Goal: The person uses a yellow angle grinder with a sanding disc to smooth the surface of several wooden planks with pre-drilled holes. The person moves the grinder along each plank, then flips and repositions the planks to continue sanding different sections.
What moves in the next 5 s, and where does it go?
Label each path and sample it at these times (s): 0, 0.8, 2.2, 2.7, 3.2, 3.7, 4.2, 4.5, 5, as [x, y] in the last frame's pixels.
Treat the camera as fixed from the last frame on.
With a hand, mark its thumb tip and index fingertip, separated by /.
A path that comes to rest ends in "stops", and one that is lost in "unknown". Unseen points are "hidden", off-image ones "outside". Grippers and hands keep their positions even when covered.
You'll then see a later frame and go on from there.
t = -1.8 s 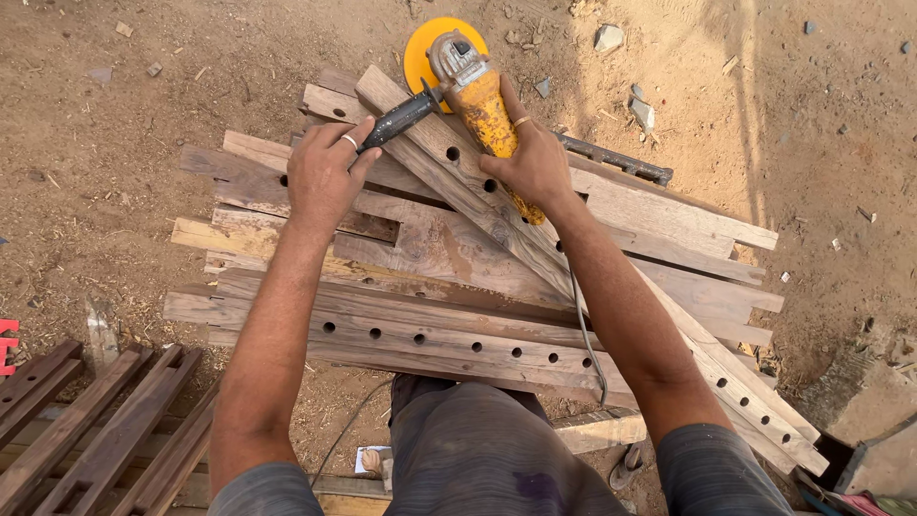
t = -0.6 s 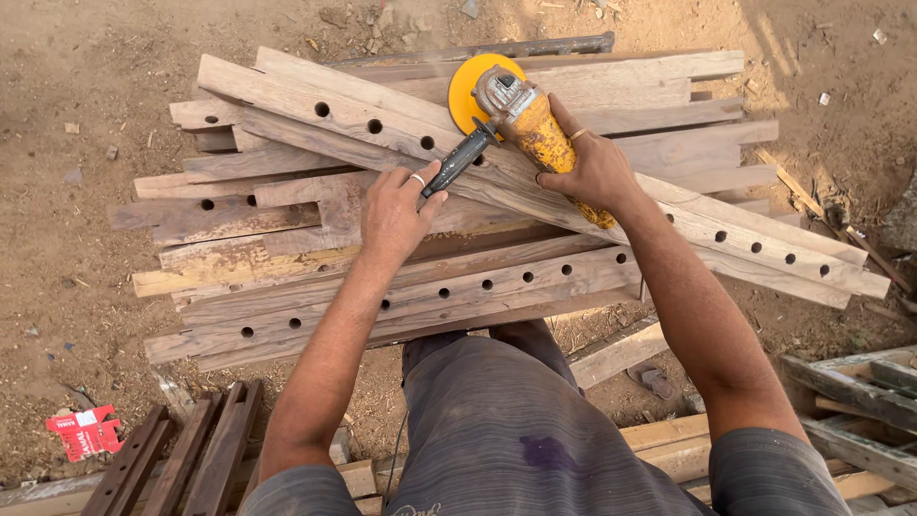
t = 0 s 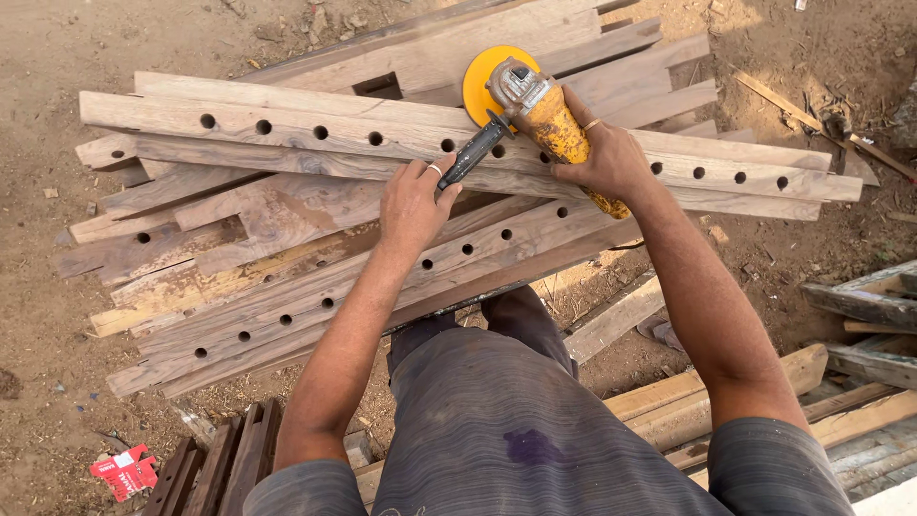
yellow angle grinder: [547, 122] [711, 114] outside [795, 330] [737, 335] [746, 329] [743, 336] [746, 332] [764, 336]
long wooden plank with drilled holes: [480, 149] [480, 149] [480, 149] [448, 150] [463, 129] [454, 136] [496, 106] [496, 110] [528, 90]
left hand: [458, 190]/[450, 156] [605, 168]/[605, 132] [727, 170]/[725, 125] [496, 197]/[519, 111] [494, 187]/[529, 109] [493, 194]/[510, 109] [539, 145]/[525, 83] [541, 149]/[525, 94] [577, 118]/[547, 46]
right hand: [558, 173]/[570, 83] [702, 167]/[738, 78] outside [785, 322]/[798, 322] [730, 323]/[738, 327] [731, 324]/[740, 326] [732, 330]/[740, 333] [732, 328]/[743, 330] [749, 331]/[774, 334]

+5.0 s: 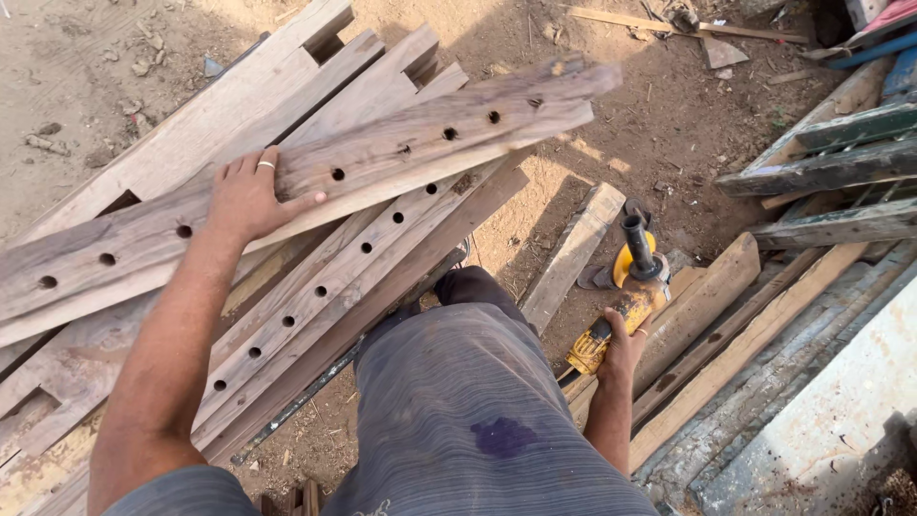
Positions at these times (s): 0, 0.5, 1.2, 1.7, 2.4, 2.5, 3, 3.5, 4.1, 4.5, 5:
yellow angle grinder: [628, 308] [621, 243] [584, 175] [580, 171] [575, 173] [588, 178] [592, 168] [532, 170] [509, 179] [358, 234] [461, 201]
left hand: [325, 201]/[272, 146] [371, 195]/[334, 155] [508, 202]/[508, 173] [505, 202]/[511, 170] [501, 207]/[506, 179] [510, 207]/[518, 178] [515, 194]/[525, 163] [463, 208]/[466, 180] [442, 211]/[445, 181] [321, 294]/[306, 269] [409, 248]/[405, 220]
right hand: [608, 312]/[641, 300] [598, 278]/[661, 230] [579, 223]/[617, 147] [578, 224]/[614, 149] [578, 223]/[607, 143] [586, 225]/[618, 145] [588, 213]/[623, 135] [539, 221]/[558, 138] [516, 224]/[537, 141] [399, 277]/[377, 203] [480, 249]/[486, 165]

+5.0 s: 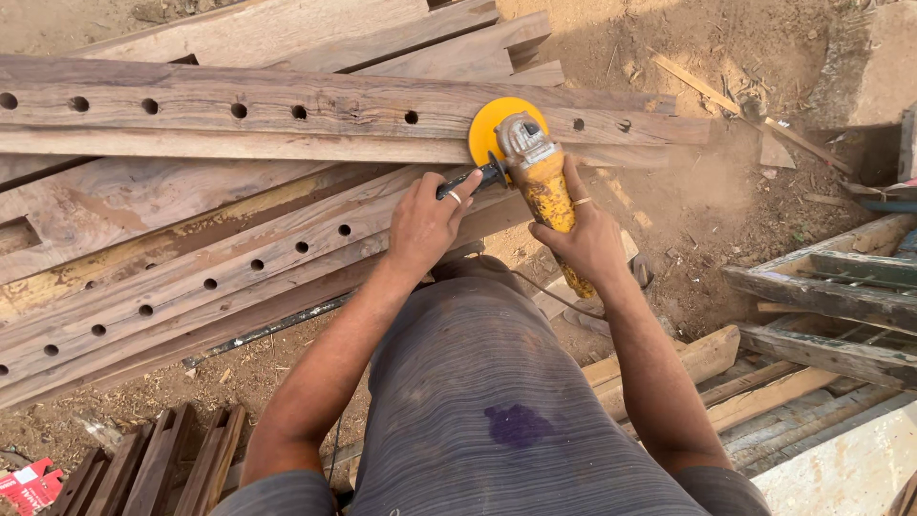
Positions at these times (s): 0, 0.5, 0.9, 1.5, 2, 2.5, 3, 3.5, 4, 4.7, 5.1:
yellow angle grinder: [540, 179] [571, 180] [556, 169] [523, 166] [411, 192] [369, 166] [410, 162] [374, 157] [73, 162] outside outside
left hand: [469, 206]/[481, 177] [496, 196]/[509, 168] [485, 191]/[493, 162] [448, 175]/[474, 144] [333, 207]/[360, 175] [295, 187]/[312, 148] [340, 179]/[357, 144] [298, 171]/[319, 135] [32, 218]/[8, 180] outside outside
right hand: [537, 232]/[575, 154] [555, 226]/[604, 152] [548, 218]/[588, 139] [512, 211]/[557, 135] [411, 241]/[452, 162] [376, 214]/[407, 125] [409, 211]/[446, 124] [375, 205]/[411, 120] [122, 211]/[67, 107] outside outside

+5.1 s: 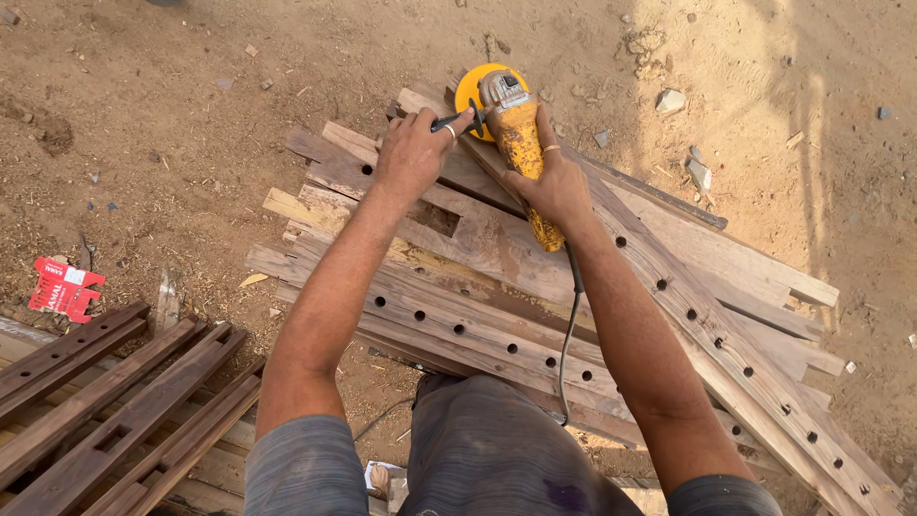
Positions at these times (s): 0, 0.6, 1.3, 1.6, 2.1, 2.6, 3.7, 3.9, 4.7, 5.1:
yellow angle grinder: [516, 135] [590, 224] [714, 359] [735, 390] outside outside [766, 490] [754, 460] [598, 310] [671, 366]
long wooden plank with drilled holes: [613, 235] [613, 235] [613, 235] [613, 235] [613, 235] [607, 232] [594, 271] stops
left hand: [451, 141]/[470, 116] [522, 222]/[551, 201] [639, 324]/[691, 323] [663, 351]/[712, 352] [754, 467]/[788, 437] [646, 326]/[732, 288] [673, 442]/[686, 409] [666, 434]/[676, 406] [525, 306]/[558, 289] [593, 355]/[635, 342]
right hand: [509, 179]/[551, 104] [572, 266]/[631, 206] [676, 387]/[757, 358] [697, 414]/[774, 392] outside outside [735, 511]/[803, 500] [723, 486]/[790, 463] [580, 357]/[635, 302] [645, 407]/[706, 364]

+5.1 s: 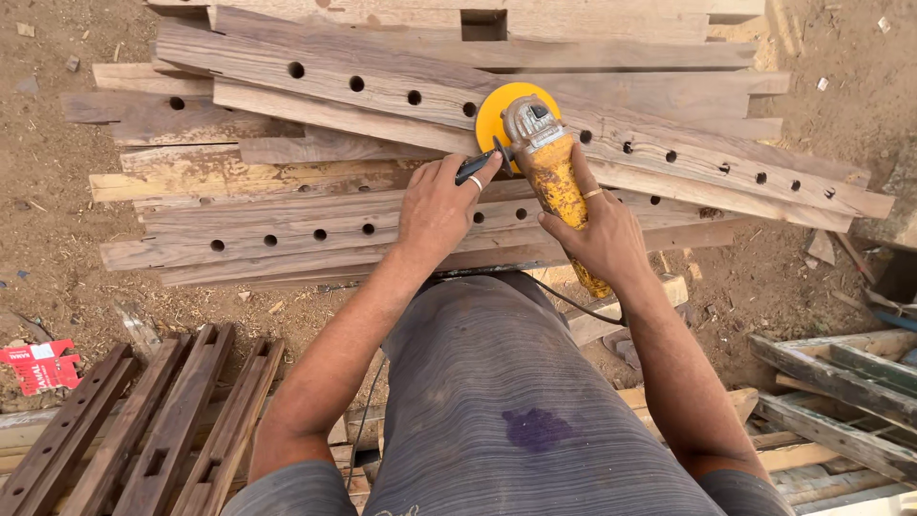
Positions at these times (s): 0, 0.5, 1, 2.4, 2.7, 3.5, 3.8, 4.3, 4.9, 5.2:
yellow angle grinder: [549, 163] [639, 192] [706, 216] [255, 103] [213, 96] [211, 93] [278, 106] [399, 149] [589, 227] [650, 226]
left hand: [471, 194]/[499, 156] [555, 206]/[594, 175] [623, 219]/[665, 192] [202, 142]/[188, 95] [178, 143]/[150, 94] [178, 145]/[147, 94] [247, 158]/[227, 105] [347, 183]/[348, 134] [518, 235]/[544, 200] [580, 242]/[608, 208]
right hand: [544, 220]/[583, 141] [627, 238]/[674, 170] [688, 256]/[745, 193] [276, 153]/[277, 55] [239, 148]/[224, 43] [221, 148]/[219, 52] [289, 166]/[289, 69] [394, 202]/[425, 121] [572, 270]/[620, 209] [637, 278]/[681, 216]

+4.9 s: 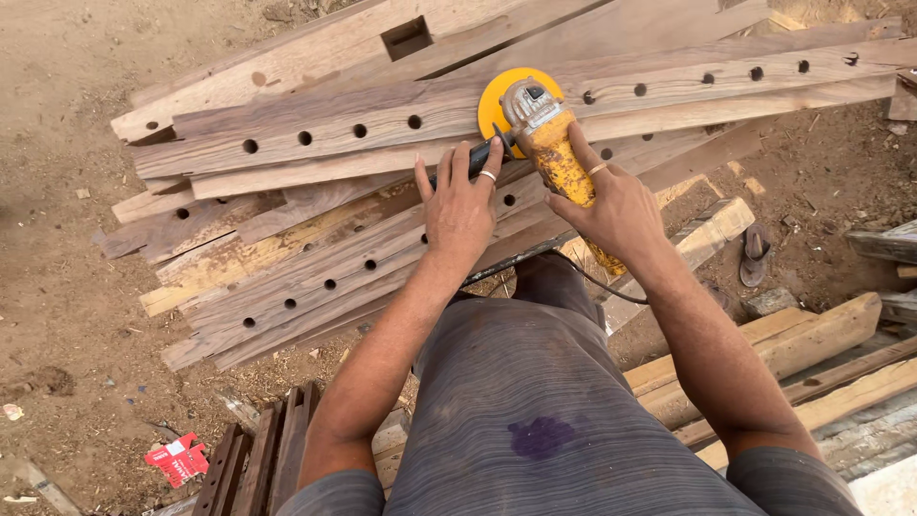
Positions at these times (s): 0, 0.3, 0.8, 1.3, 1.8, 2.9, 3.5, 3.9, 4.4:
yellow angle grinder: [552, 149] [622, 120] [765, 103] [845, 203] [784, 210] outside outside [889, 119] [628, 136]
left hand: [487, 188]/[495, 141] [555, 169]/[567, 121] [669, 151]/[702, 99] [735, 193]/[790, 174] [685, 183]/[742, 171] [803, 143]/[860, 98] [848, 132]/outside [789, 128]/[851, 91] [562, 197]/[574, 148]
right hand: [549, 202]/[575, 116] [628, 183]/[651, 94] [759, 156]/[803, 71] [815, 249]/[895, 195] [755, 243]/[833, 183] outside outside [896, 131]/outside [644, 154]/[650, 94]

